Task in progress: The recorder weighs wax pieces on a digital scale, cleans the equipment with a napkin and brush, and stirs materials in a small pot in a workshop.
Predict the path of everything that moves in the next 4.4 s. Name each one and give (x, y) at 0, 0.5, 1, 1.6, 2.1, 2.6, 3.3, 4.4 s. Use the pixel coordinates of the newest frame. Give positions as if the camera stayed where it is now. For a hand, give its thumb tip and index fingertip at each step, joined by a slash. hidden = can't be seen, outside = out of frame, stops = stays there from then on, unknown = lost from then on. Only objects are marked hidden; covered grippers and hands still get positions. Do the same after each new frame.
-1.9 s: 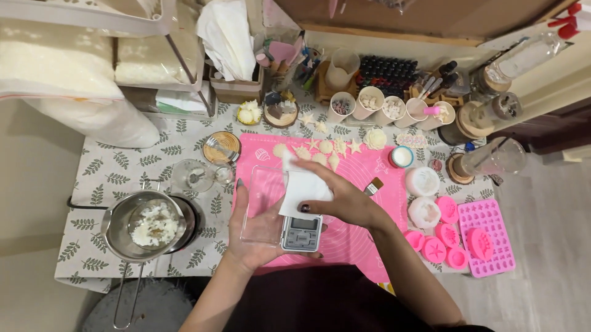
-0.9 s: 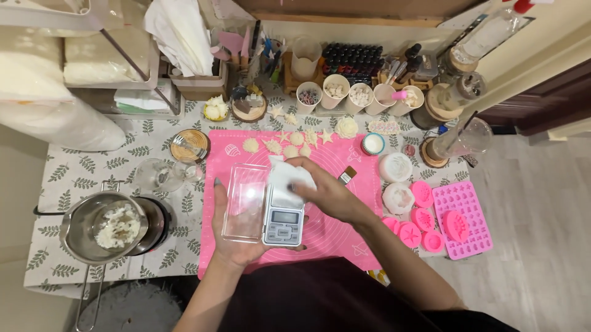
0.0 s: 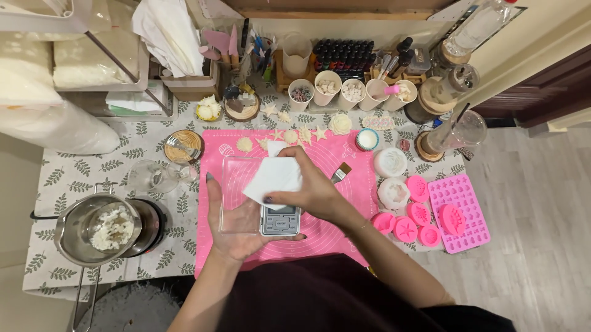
silver digital pocket scale with clear lid: (280, 212) (282, 199) (289, 195) (299, 175) (290, 170) (281, 160) (246, 175) (222, 168)
white paper napkin: (273, 179) (281, 169) (312, 137) (267, 175) (248, 146) (251, 163) (336, 165) (324, 242)
left hand: (204, 182)/(282, 174) (206, 182)/(282, 174) (212, 175)/(293, 170) (228, 175)/(276, 163) (223, 179)/(267, 161) (202, 178)/(259, 158) (165, 175)/(226, 140) (209, 174)/(227, 147)
right hand: (271, 193)/(278, 161) (281, 178)/(280, 159) (318, 137)/(321, 133) (260, 231)/(262, 205) (248, 212)/(253, 183) (254, 201)/(254, 194) (353, 154)/(345, 145) (323, 222)/(311, 221)

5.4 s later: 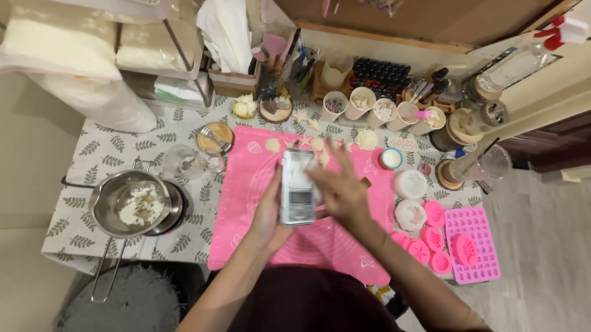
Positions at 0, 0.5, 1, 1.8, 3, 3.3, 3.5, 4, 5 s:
silver digital pocket scale with clear lid: (297, 187) (299, 193) (291, 181) (296, 182) (298, 189) (279, 166) (293, 179) (343, 188) (466, 133)
white paper napkin: (310, 172) (312, 169) (272, 210) (287, 216) (305, 196) (338, 231) (326, 236) (352, 232) (443, 159)
left hand: (275, 171)/(307, 168) (276, 171)/(306, 171) (270, 173)/(301, 170) (275, 164)/(304, 159) (274, 168)/(298, 157) (247, 141)/(282, 127) (265, 149)/(297, 140) (324, 166)/(327, 162) (424, 142)/(423, 129)
right hand: (312, 192)/(303, 184) (312, 185)/(300, 174) (290, 199)/(278, 197) (303, 212)/(290, 206) (315, 213)/(306, 199) (349, 215)/(338, 215) (332, 205)/(320, 213) (366, 210)/(353, 206) (465, 148)/(460, 155)

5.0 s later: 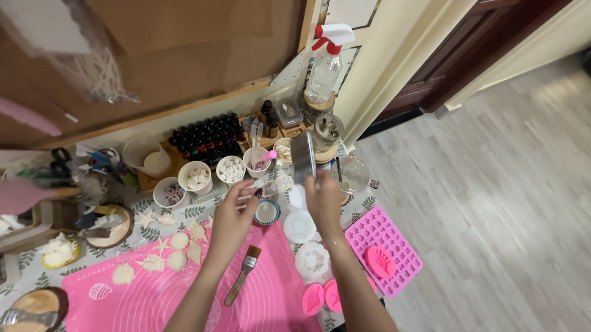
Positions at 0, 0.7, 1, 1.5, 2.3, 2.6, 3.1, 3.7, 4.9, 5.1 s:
silver digital pocket scale with clear lid: (304, 158) (287, 108) stops
white paper napkin: (297, 195) (278, 124) (277, 132) (233, 279) outside outside outside outside outside outside
flat wooden-handled brush: (243, 275) (243, 275) (243, 275) (243, 275) (217, 256) (82, 321) outside (125, 187) hidden hidden
left hand: (256, 200)/(253, 184) (199, 266)/(196, 251) (201, 267)/(196, 251) (232, 292)/(226, 268) outside outside outside outside outside outside
right hand: (309, 175)/(313, 180) (286, 134)/(286, 135) (292, 128)/(296, 126) (246, 260)/(230, 263) (220, 264)/(224, 257) (79, 322)/(79, 310) outside (138, 202)/(140, 190) outside outside

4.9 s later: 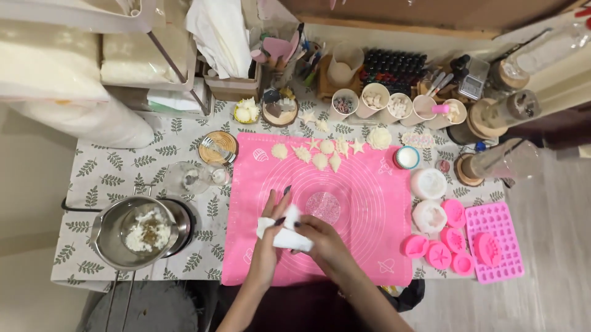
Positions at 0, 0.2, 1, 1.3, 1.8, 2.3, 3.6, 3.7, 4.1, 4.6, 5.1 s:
white paper napkin: (286, 232) (304, 236) (268, 234) (280, 253) (277, 269) (270, 256) (262, 251) (257, 256) (260, 269) (259, 269) (298, 249)
small round pink lid: (292, 218) (292, 218) (292, 218) (292, 218) (292, 218) (292, 218) (292, 218) (292, 218) (292, 218) (293, 222) (343, 197)
left hand: (274, 224)/(283, 196) (279, 243)/(283, 215) (249, 244)/(255, 233) (268, 261)/(268, 240) (263, 272)/(257, 259) (253, 272)/(253, 249) (254, 251)/(261, 254) (246, 261)/(255, 256) (246, 275)/(245, 244) (244, 270)/(249, 265) (288, 246)/(289, 238)
right hand: (297, 229)/(291, 222) (324, 224)/(319, 218) (287, 236)/(286, 225) (287, 232)/(291, 218) (297, 239)/(282, 239) (295, 248)/(284, 234) (273, 256)/(271, 241) (266, 262)/(266, 244) (276, 259)/(271, 265) (292, 231)/(289, 218) (356, 202)/(353, 199)

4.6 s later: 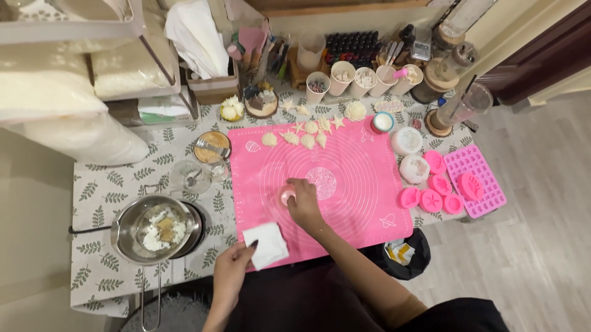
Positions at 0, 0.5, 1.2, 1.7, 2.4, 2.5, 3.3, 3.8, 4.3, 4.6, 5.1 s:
white paper napkin: (266, 245) (299, 219) (314, 193) (332, 193) (317, 196) (317, 196) (319, 190) (361, 175) (381, 165) (396, 157) (379, 128)
small round pink lid: (288, 196) (330, 164) (287, 86) stops
small teal jar with white contents: (382, 123) (382, 123) (392, 113) (382, 132) (292, 88) (281, 81) (283, 75) stops
left hand: (252, 249)/(255, 245) (288, 217)/(287, 212) (346, 174)/(337, 159) (330, 179)/(318, 169) (304, 198)/(289, 189) (300, 204)/(283, 195) (306, 196)/(288, 186) (351, 176)/(347, 170) (374, 164)/(366, 167) (384, 156)/(382, 160) (370, 134)/(362, 132)
right hand: (288, 201)/(283, 190) (342, 165)/(338, 164) (377, 128)/(393, 108) (372, 144)/(380, 122) (300, 106)/(287, 82) (288, 89)/(276, 73) (290, 121)/(290, 101) (371, 174)/(358, 178) (386, 163)/(379, 160) (416, 159)/(415, 150) (464, 179)/(466, 169)

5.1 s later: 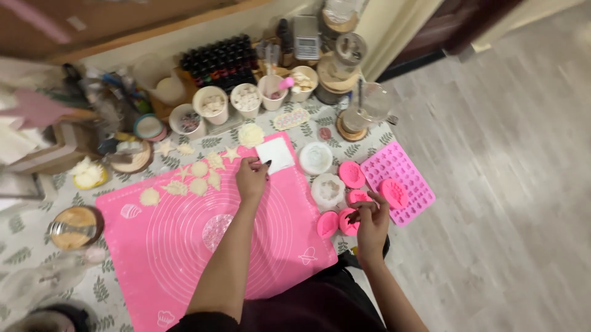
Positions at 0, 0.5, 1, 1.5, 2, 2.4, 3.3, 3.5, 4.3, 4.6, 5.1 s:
white paper napkin: (275, 155) (263, 144) stops
small metal spoon: hidden hidden (28, 275) (28, 275) (28, 275) (28, 275) (27, 275) outside outside outside outside
left hand: (267, 164)/(259, 161) outside outside outside outside outside outside outside outside outside outside
right hand: (364, 208)/(367, 194) (237, 198)/(233, 212) (142, 264)/(137, 263) (141, 260)/(138, 257) (131, 261)/(130, 258) (133, 258)/(133, 254) (35, 261)/(34, 255) outside outside outside outside

